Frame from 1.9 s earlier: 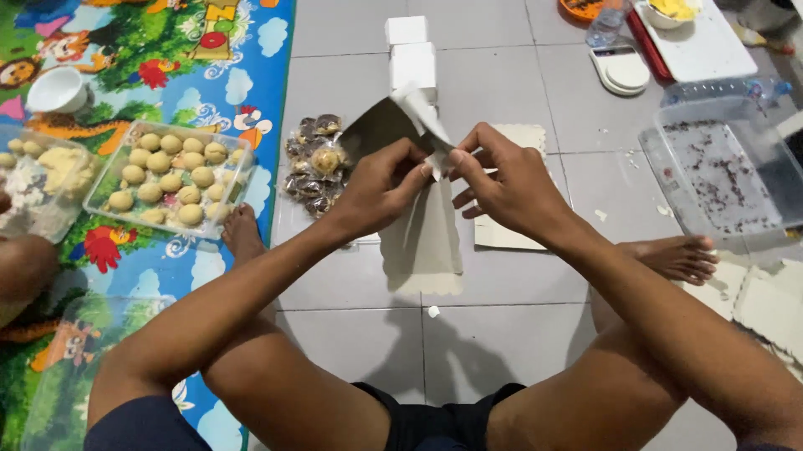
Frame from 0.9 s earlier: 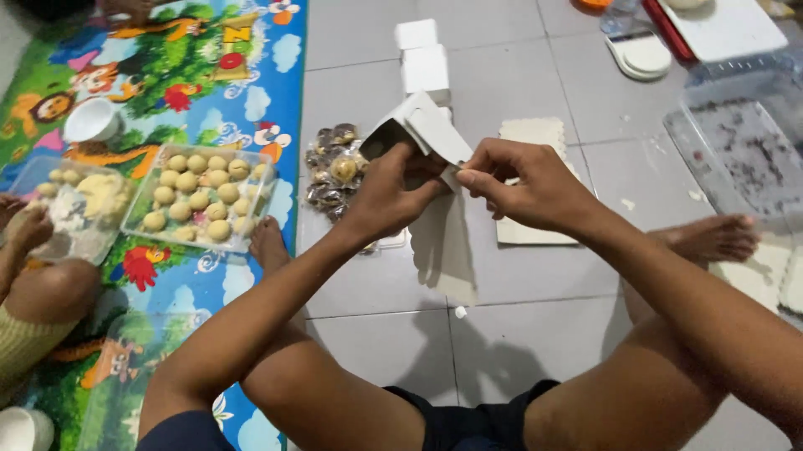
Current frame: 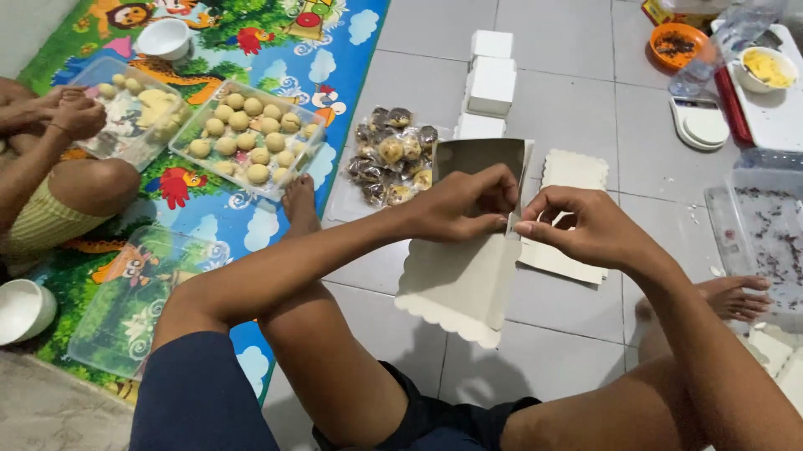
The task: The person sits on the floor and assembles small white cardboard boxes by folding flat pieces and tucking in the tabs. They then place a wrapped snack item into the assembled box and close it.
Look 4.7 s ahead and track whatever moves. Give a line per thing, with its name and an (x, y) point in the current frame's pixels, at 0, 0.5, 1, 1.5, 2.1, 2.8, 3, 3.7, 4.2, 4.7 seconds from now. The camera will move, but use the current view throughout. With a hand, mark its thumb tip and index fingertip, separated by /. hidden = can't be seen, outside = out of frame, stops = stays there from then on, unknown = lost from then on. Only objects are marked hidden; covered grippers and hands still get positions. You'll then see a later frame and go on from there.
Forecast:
white cardboard box with scalloped lid: (467, 244) (498, 281) (547, 291) (503, 276) (493, 286) (482, 280) (486, 276) (472, 279) (474, 284) (486, 272)
left hand: (509, 223)/(513, 199) (505, 237)/(481, 214) (488, 256)/(508, 236) (463, 279)/(466, 267) (455, 243)/(437, 220) (451, 241)/(451, 219) (453, 256)/(461, 223) (441, 243)/(443, 235) (443, 248)/(448, 245) (500, 261)/(488, 256)
right hand: (520, 229)/(523, 223) (519, 241)/(518, 215) (559, 292)/(525, 250) (529, 254)/(558, 201) (530, 256)/(532, 223) (517, 249)/(522, 236) (515, 251)/(522, 237) (510, 256)/(510, 244) stops

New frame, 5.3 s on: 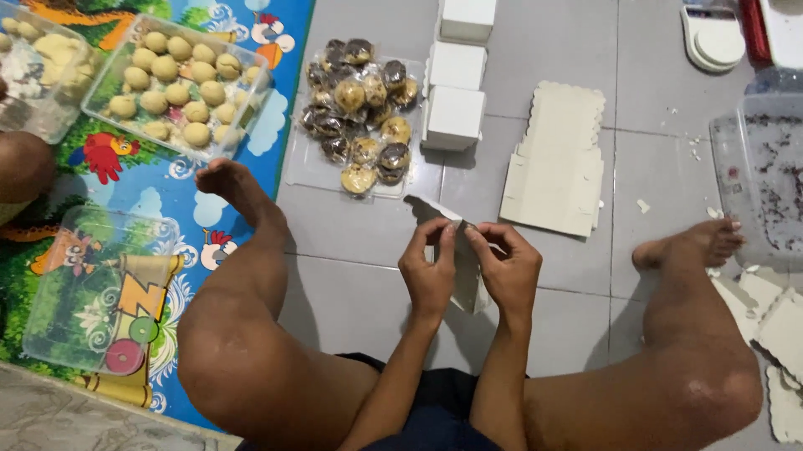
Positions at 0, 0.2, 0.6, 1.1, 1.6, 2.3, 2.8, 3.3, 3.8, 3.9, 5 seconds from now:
white cardboard box with scalloped lid: (459, 253) (459, 236) (451, 216) (462, 212) (461, 219) (467, 226) (453, 224) (452, 231) (434, 227) (432, 220) (440, 182)
left hand: (451, 228)/(449, 221) (455, 227)/(455, 220) (462, 231)/(464, 226) (466, 235)/(467, 224) (465, 235)/(473, 228) (460, 237)/(470, 236) (472, 240)/(471, 235) (471, 241)/(474, 239) (434, 224)/(458, 230) (442, 227)/(456, 236) (470, 236)/(478, 252)
right hand: (469, 232)/(475, 229) (469, 230)/(473, 230) (476, 225)/(477, 226) (477, 229)/(480, 227) (480, 230)/(480, 231) (470, 240)/(481, 234) (475, 246)/(492, 218) (512, 229)/(496, 223) (468, 257)/(467, 240) (468, 259)/(465, 241) (494, 232)/(488, 238)

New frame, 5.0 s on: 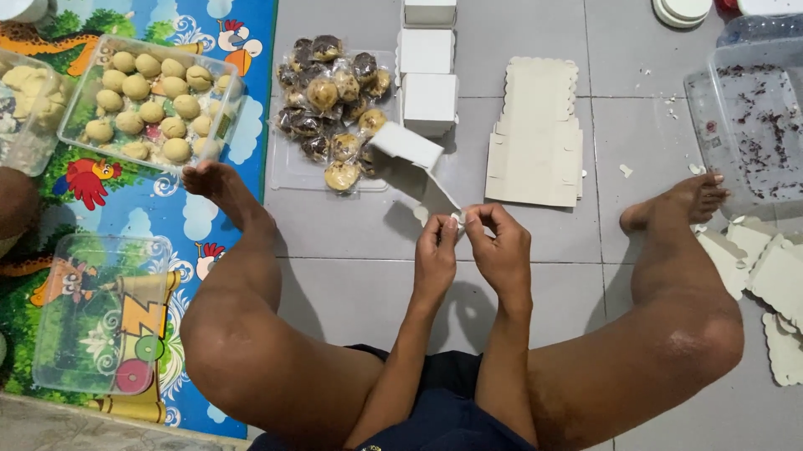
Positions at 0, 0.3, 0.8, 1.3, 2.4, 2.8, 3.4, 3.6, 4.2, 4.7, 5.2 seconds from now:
white cardboard box with scalloped lid: (414, 169) (381, 187) (375, 191) (382, 190) (449, 240) (445, 246) (409, 171) (424, 181) stops
wrapped chocolate-topped pastry: (371, 155) (371, 155) (371, 155) (371, 155) (371, 155) (371, 155) (371, 155) (371, 155) (375, 146) (422, 180) (432, 222)
left hand: (450, 219)/(459, 233) (440, 220)/(452, 231) (447, 222)/(453, 229) (454, 229)/(460, 227) (440, 224)/(424, 216) (403, 198)/(403, 188) (393, 171)/(379, 157) (409, 186)/(394, 167) (393, 161)/(385, 135) (428, 191)/(421, 161) (404, 186)/(397, 170)
right hand: (472, 212)/(467, 219) (461, 212)/(458, 218) (462, 215)/(463, 220) (467, 227)/(469, 232) (461, 236)/(474, 189) (478, 213)/(491, 198) (444, 217)/(463, 202) (435, 217)/(453, 198) (441, 224)/(461, 209) (454, 220)/(474, 208) (453, 222)/(460, 209)

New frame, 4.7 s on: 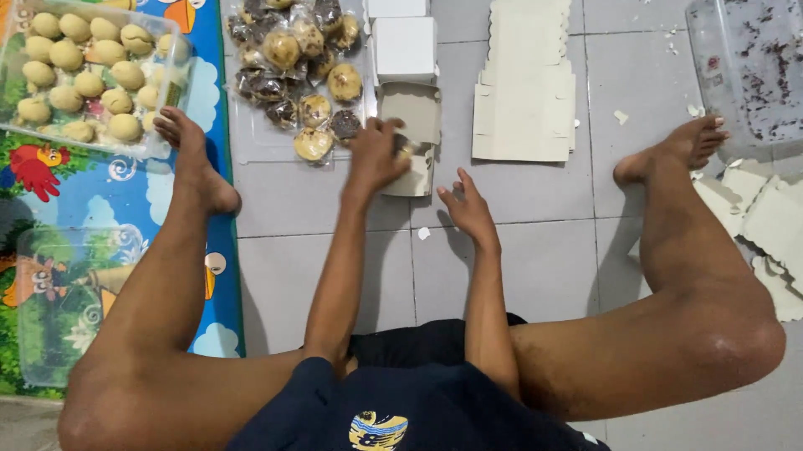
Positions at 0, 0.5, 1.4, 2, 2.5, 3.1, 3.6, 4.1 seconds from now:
white cardboard box with scalloped lid: (412, 144) (412, 144) (423, 170) (424, 201) (421, 204) (419, 179) (423, 180) (415, 178)
wrapped chocolate-topped pastry: (401, 147) (416, 191) (416, 191) (416, 191) hidden hidden hidden hidden
left hand: (410, 157)/(400, 123) (384, 152)/(375, 134) (392, 178)/(385, 166) (384, 179)/(394, 173) (393, 194)/(384, 191) (400, 184)/(392, 184) (400, 186)/(385, 172) (398, 187)/(391, 177)
right hand: (439, 188)/(461, 171) (439, 189)/(445, 173) (467, 167)/(466, 159) (481, 168)/(448, 173) (445, 196)/(457, 186) (438, 183)/(447, 186) (436, 185)/(447, 179) (427, 182)/(433, 171)

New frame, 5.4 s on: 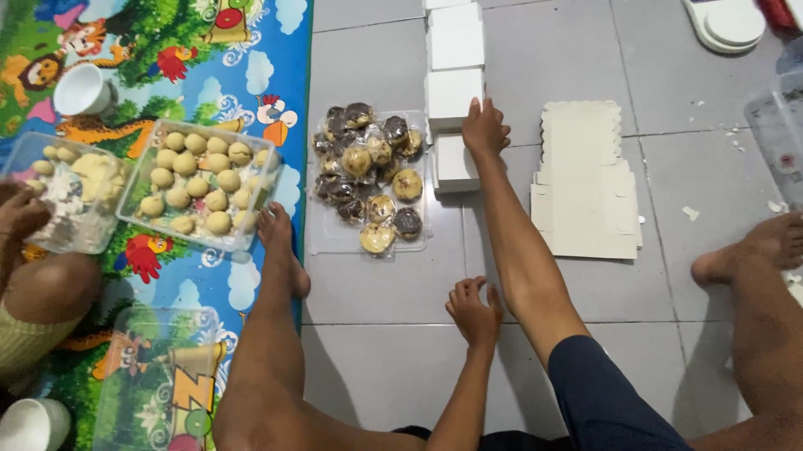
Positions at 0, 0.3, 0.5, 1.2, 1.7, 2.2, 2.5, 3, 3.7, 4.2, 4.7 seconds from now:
white scalloped cardboard box blank: (583, 182) (583, 182) (583, 182) (587, 184) (595, 187) (646, 156) (644, 210) (476, 236) (483, 271) (478, 262) (477, 271)
left hand: (489, 287)/(484, 282) (490, 288)/(487, 283) (492, 287)/(489, 283) (493, 282)/(490, 272) (518, 282)/(522, 276) (546, 296)/(543, 286) (577, 332)/(548, 268) (496, 300)/(475, 279) (496, 343)/(412, 303) (491, 310)/(445, 287) (507, 315)/(507, 311)
right hand: (475, 101)/(484, 101) (480, 98)/(491, 106) (508, 157)/(538, 144) (555, 234)/(556, 229) (573, 227)/(586, 234) (713, 183)/(707, 174) (638, 217)/(631, 197) (509, 305)/(522, 267) (515, 338)/(513, 299) (510, 320)/(515, 292) (507, 322)/(504, 292)

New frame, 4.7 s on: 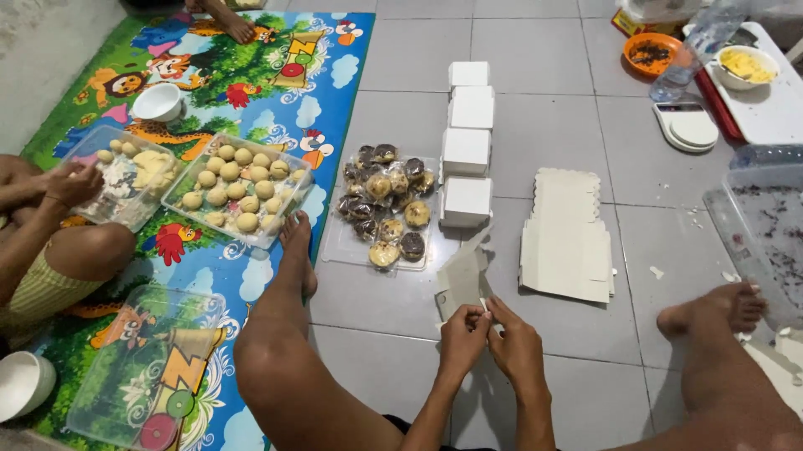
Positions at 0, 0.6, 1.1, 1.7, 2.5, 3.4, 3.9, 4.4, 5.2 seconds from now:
white scalloped cardboard box blank: (465, 282) (475, 285) (476, 278) (467, 271) (472, 272) (483, 275) (483, 270) (472, 289) (469, 313)
left hand: (487, 314)/(487, 314) (466, 318)/(468, 309) (483, 318)/(481, 312) (476, 316)/(471, 327) (484, 313)/(487, 320) (494, 312)/(495, 312) (491, 311)/(492, 310) (500, 320)/(491, 308) (526, 391)/(530, 325)
right hand: (486, 322)/(486, 298) (499, 322)/(493, 313) (493, 317)/(511, 299) (493, 312)/(500, 291) (497, 313)/(502, 295) (509, 312)/(509, 311) (498, 310)/(499, 321) (488, 320)/(486, 308) (533, 296)/(534, 284)

